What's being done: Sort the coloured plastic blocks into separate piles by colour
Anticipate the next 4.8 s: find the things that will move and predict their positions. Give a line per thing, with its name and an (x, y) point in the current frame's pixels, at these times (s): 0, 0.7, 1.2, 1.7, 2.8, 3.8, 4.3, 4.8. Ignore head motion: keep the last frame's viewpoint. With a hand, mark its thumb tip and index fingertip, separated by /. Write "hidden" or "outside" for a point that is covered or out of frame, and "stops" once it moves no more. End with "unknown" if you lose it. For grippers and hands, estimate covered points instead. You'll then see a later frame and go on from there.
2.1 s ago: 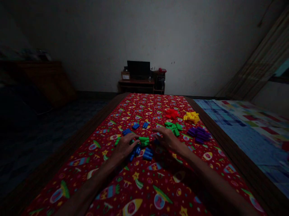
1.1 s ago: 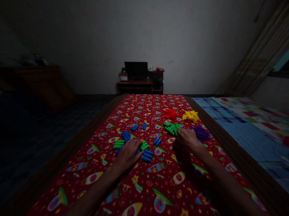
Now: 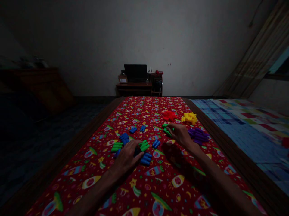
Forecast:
green plastic block: (144, 146) (170, 126) hidden hidden hidden hidden hidden hidden
green plastic block: (117, 147) (118, 142) (118, 139) (147, 153) hidden hidden hidden hidden
green plastic block: hidden (129, 149) (129, 149) (129, 149) (133, 144) (174, 126) hidden hidden
left hand: (143, 152)/(143, 144) (125, 142)/(125, 137) (121, 139)/(120, 136) (145, 154)/(146, 143) (132, 143)/(132, 137) (125, 138)/(128, 135) stops
right hand: (167, 130)/(165, 132) (172, 128)/(170, 127) (173, 129)/(172, 130) (150, 152)/(147, 151) (159, 129)/(159, 132) (175, 125)/(174, 123) (179, 122)/(177, 126) (173, 123)/(170, 122)

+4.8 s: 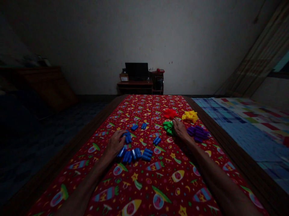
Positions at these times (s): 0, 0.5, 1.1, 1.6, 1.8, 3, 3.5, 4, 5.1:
blue plastic block: (157, 140) (157, 140) (157, 140) hidden hidden (165, 150) (187, 147) stops
blue plastic block: (147, 155) (147, 155) (147, 155) (142, 143) (141, 140) (145, 150) stops
blue plastic block: (128, 137) (128, 137) (128, 137) (132, 132) (133, 131) (140, 137) (140, 136) stops
blue plastic block: (136, 154) (136, 154) (136, 154) (137, 141) hidden hidden hidden hidden hidden
blue plastic block: (127, 157) (127, 157) (127, 157) hidden hidden hidden hidden (132, 139) (132, 140)
left hand: (125, 135)/(128, 133) (125, 136)/(128, 134) (130, 144)/(128, 129) (142, 146)/(138, 131) (138, 131)/(134, 122) (140, 141)/(142, 133) (137, 138)/(139, 134) stops
right hand: (173, 121)/(170, 120) (173, 122)/(171, 120) (169, 123)/(166, 118) (146, 146)/(145, 134) (143, 134)/(143, 125) (165, 151)/(160, 148) (160, 146)/(154, 143) (152, 140)/(151, 141) (151, 144)/(147, 138)

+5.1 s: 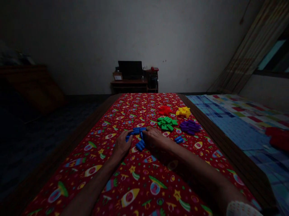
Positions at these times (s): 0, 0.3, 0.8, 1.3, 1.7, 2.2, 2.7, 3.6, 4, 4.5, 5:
blue plastic block: (140, 145) (140, 145) (140, 145) (144, 144) (184, 136) hidden hidden hidden hidden hidden hidden
blue plastic block: (128, 136) (129, 137) (129, 138) (130, 137) (134, 140) (152, 145) (175, 140) hidden hidden hidden hidden
blue plastic block: hidden hidden hidden hidden hidden (142, 147) (141, 146) (144, 155) (142, 148) (146, 148) (180, 138)
left hand: (132, 135)/(134, 131) (132, 135)/(134, 132) (133, 135)/(134, 131) (132, 135)/(134, 131) (137, 140)/(140, 136) (148, 146)/(150, 144) (147, 145)/(147, 138) (150, 158)/(154, 146) (143, 152)/(148, 140) (155, 151)/(152, 138) (138, 137)/(141, 129)
right hand: (147, 140)/(143, 134) (162, 138)/(158, 135) (178, 136)/(178, 138) (145, 150)/(140, 141) (185, 140)/(183, 132) (157, 149)/(151, 143) (178, 138)/(175, 138) (180, 130)/(176, 130) (181, 133)/(176, 133) (151, 161)/(144, 150) (182, 140)/(178, 137)

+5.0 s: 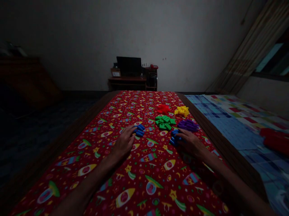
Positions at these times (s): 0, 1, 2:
blue plastic block: (134, 131) (135, 135) (173, 138)
left hand: (135, 135)/(138, 128) (136, 138)/(135, 130) (170, 139)/(171, 140)
right hand: (180, 140)/(176, 136) (146, 141)/(139, 134) (189, 136)/(187, 137)

